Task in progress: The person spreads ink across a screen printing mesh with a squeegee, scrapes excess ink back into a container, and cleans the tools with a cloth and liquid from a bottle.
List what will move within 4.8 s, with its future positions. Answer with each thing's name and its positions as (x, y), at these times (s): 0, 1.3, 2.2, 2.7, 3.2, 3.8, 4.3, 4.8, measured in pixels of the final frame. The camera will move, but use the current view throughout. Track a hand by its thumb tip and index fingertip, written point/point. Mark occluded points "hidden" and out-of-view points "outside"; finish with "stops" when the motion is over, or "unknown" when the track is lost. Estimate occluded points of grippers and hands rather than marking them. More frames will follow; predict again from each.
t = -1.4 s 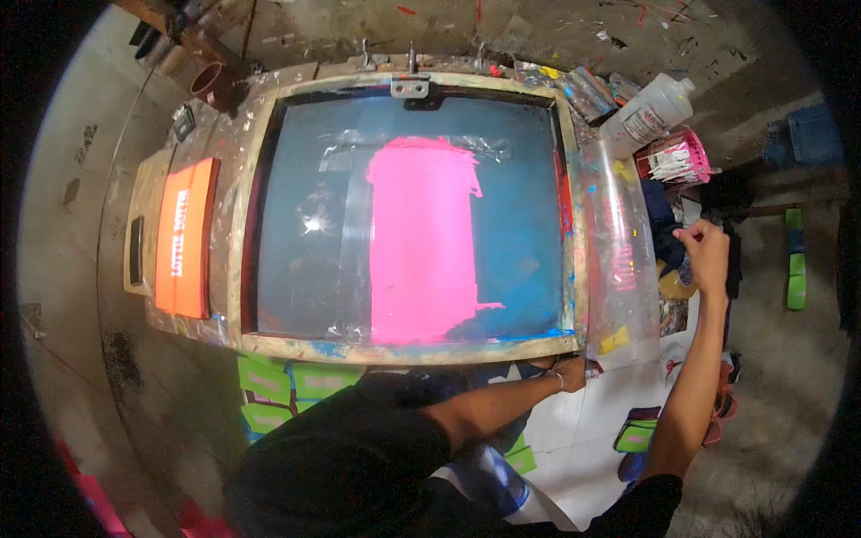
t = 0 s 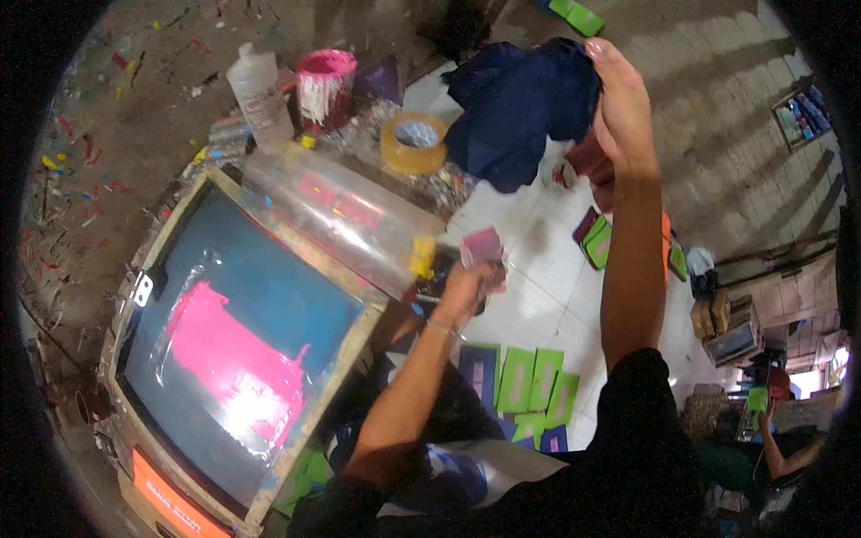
navy blue rag: (518, 110) (483, 292) (498, 308) (474, 323) (483, 304) (515, 315) (496, 353) (505, 356)
small squeegee with orange blade: (482, 250) (459, 289) (461, 295) (456, 294) (475, 305) (479, 294) (461, 276) (528, 169)
left hand: (492, 270)/(499, 254) (468, 302)/(464, 273) (464, 305)/(463, 285) (457, 305)/(459, 284) (464, 310)/(465, 282) (460, 307)/(458, 277) (459, 296)/(450, 266) (505, 198)/(514, 140)
right hand: (591, 49)/(578, 51) (490, 277)/(487, 265) (509, 281)/(503, 273) (477, 299)/(475, 291) (489, 293)/(485, 284) (521, 282)/(514, 274) (505, 333)/(497, 325) (521, 335)/(514, 326)

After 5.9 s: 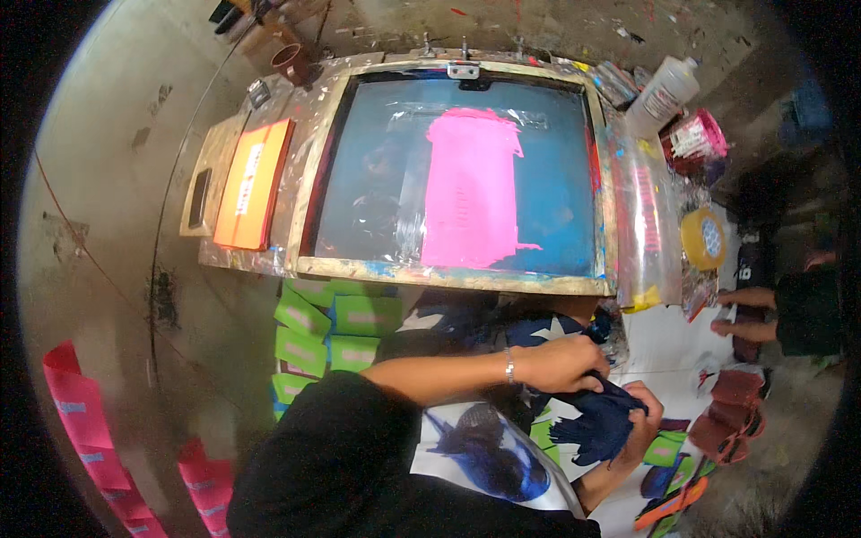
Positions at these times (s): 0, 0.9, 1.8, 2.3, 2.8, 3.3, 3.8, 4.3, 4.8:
navy blue rag: (599, 421) (512, 349) (436, 294) (509, 324) (539, 338) (475, 327) (741, 202) (683, 186) (670, 194)
left hand: (598, 392)/(597, 381) (354, 235)/(360, 243) (406, 290)/(421, 270) (458, 357)/(478, 317) (512, 337)/(525, 322) (492, 342)/(503, 306) (478, 292)/(513, 294) (445, 264)/(457, 255) (405, 259)/(413, 253)
right hand: (632, 414)/(633, 392) (566, 398)/(567, 380) (440, 324)/(443, 252) (526, 353)/(529, 313) (555, 356)/(552, 325) (478, 355)/(488, 283) (747, 210)/(757, 194) (694, 170)/(707, 166) (682, 164)/(699, 172)

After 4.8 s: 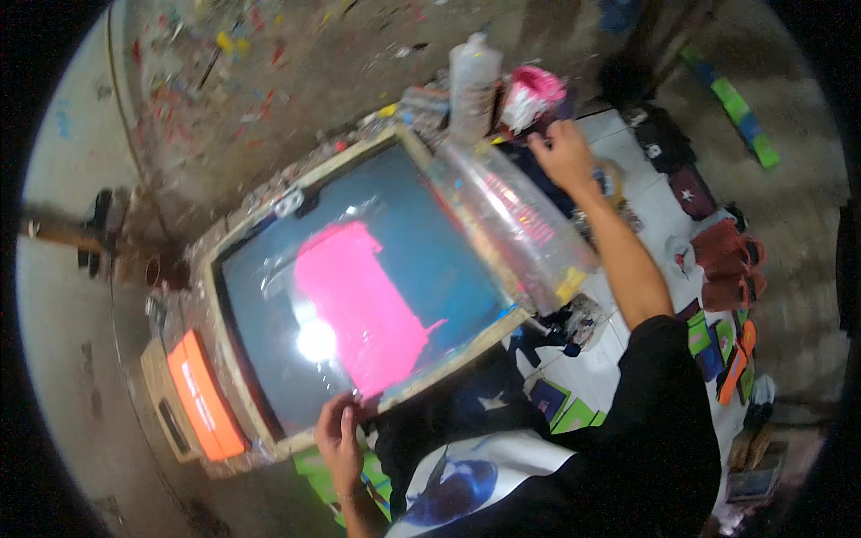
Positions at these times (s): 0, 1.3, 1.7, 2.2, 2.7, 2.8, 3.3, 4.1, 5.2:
pink ink can: (530, 101) hidden (738, 334) (726, 298) (749, 322) (769, 336) (808, 419) hidden hidden
left hand: (348, 408)/(352, 396) (292, 361)/(306, 350) (395, 385)/(406, 373) (606, 329)/(582, 330) (702, 264)/(674, 269) (723, 272)/(702, 275) (731, 271)/(724, 275) (768, 366)/(766, 366) (768, 493)/(765, 491)
right hand: (534, 138)/(556, 130) (692, 127)/(691, 120) (723, 348)/(739, 331) (704, 315)/(724, 307) (732, 328)/(745, 334) (753, 339)/(763, 349) (798, 410)/(792, 433) (773, 488)/(758, 512) unknown

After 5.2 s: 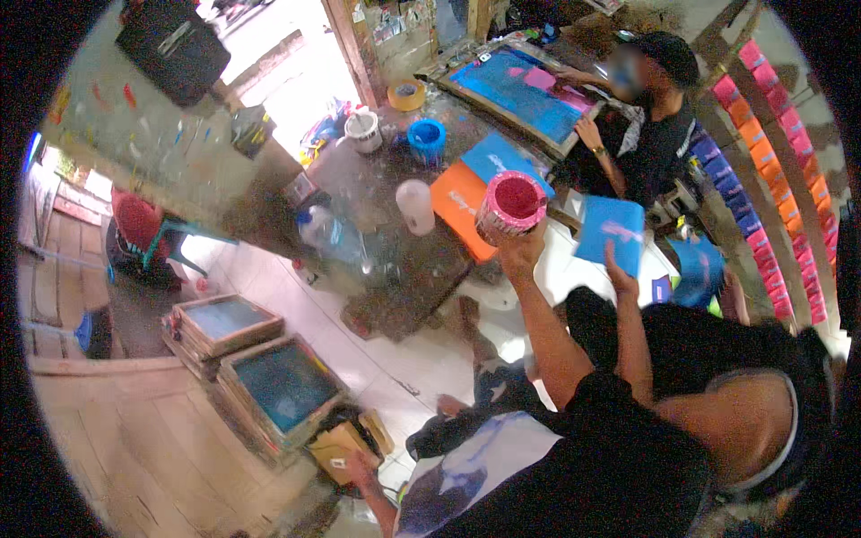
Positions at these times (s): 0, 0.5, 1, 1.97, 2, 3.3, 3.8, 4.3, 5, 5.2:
pink ink can: (513, 206) (472, 96) (462, 98) (474, 83) (474, 83) hidden hidden hidden hidden hidden
blue ink can: (426, 141) (426, 141) (426, 141) (484, 157) (497, 168) (682, 484) (755, 442) (776, 437) (794, 428) (794, 429)
left hand: (362, 453)/(362, 447) (388, 364)/(387, 366) (386, 368)/(384, 371) (364, 377)/(362, 378) (362, 373)/(360, 373) (666, 496)/(688, 474) (742, 452)/(757, 434) (769, 442)/(777, 425) (787, 433)/(795, 419) (788, 432)/(793, 424)
right hand: (491, 223)/(530, 201) (458, 113)/(484, 100) (454, 123)/(489, 104) (469, 183)/(520, 144) (477, 196)/(530, 156) (668, 511)/(685, 516) (605, 500)/(595, 499) (672, 497)/(670, 496) (759, 485)/(759, 486) (776, 456)/(777, 460)

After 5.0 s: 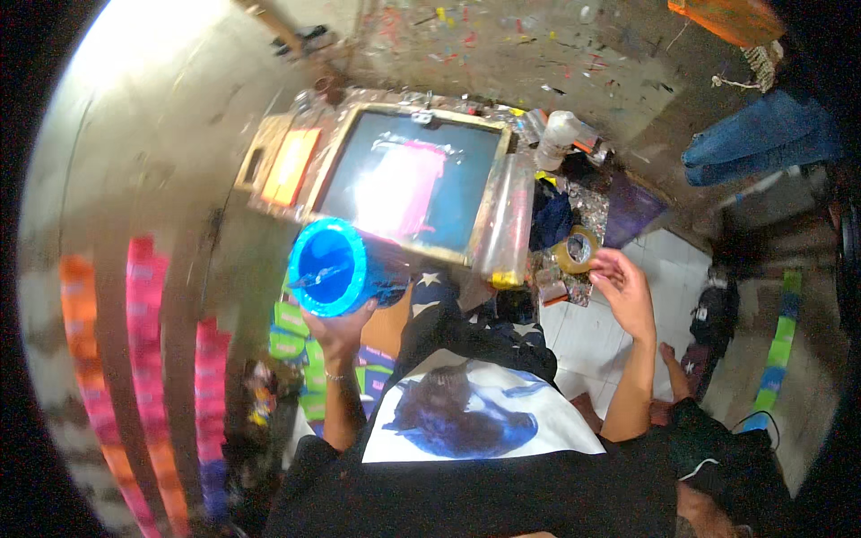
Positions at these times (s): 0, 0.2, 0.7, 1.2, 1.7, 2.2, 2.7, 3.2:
blue ink can: (343, 269) (367, 163) (481, 116) (605, 176) (604, 189) (596, 179) stops
small dark cloth: (579, 167) (579, 167) (579, 167) (579, 167) (579, 167) (579, 167) (586, 167) (530, 175)
left hand: (374, 298)/(322, 270) (383, 203)/(359, 163) (453, 156)/(478, 97) (425, 140)/(430, 129) (401, 181)/(405, 173) (387, 190)/(392, 182) (367, 193)/(371, 184) (429, 197)/(439, 191)
right hand: (592, 278)/(596, 254) (482, 212)/(498, 156) (454, 165)/(508, 149) (592, 191)/(625, 191) (593, 200)/(628, 203) (576, 193)/(580, 189) (574, 173)/(578, 177) (547, 172)/(549, 172)

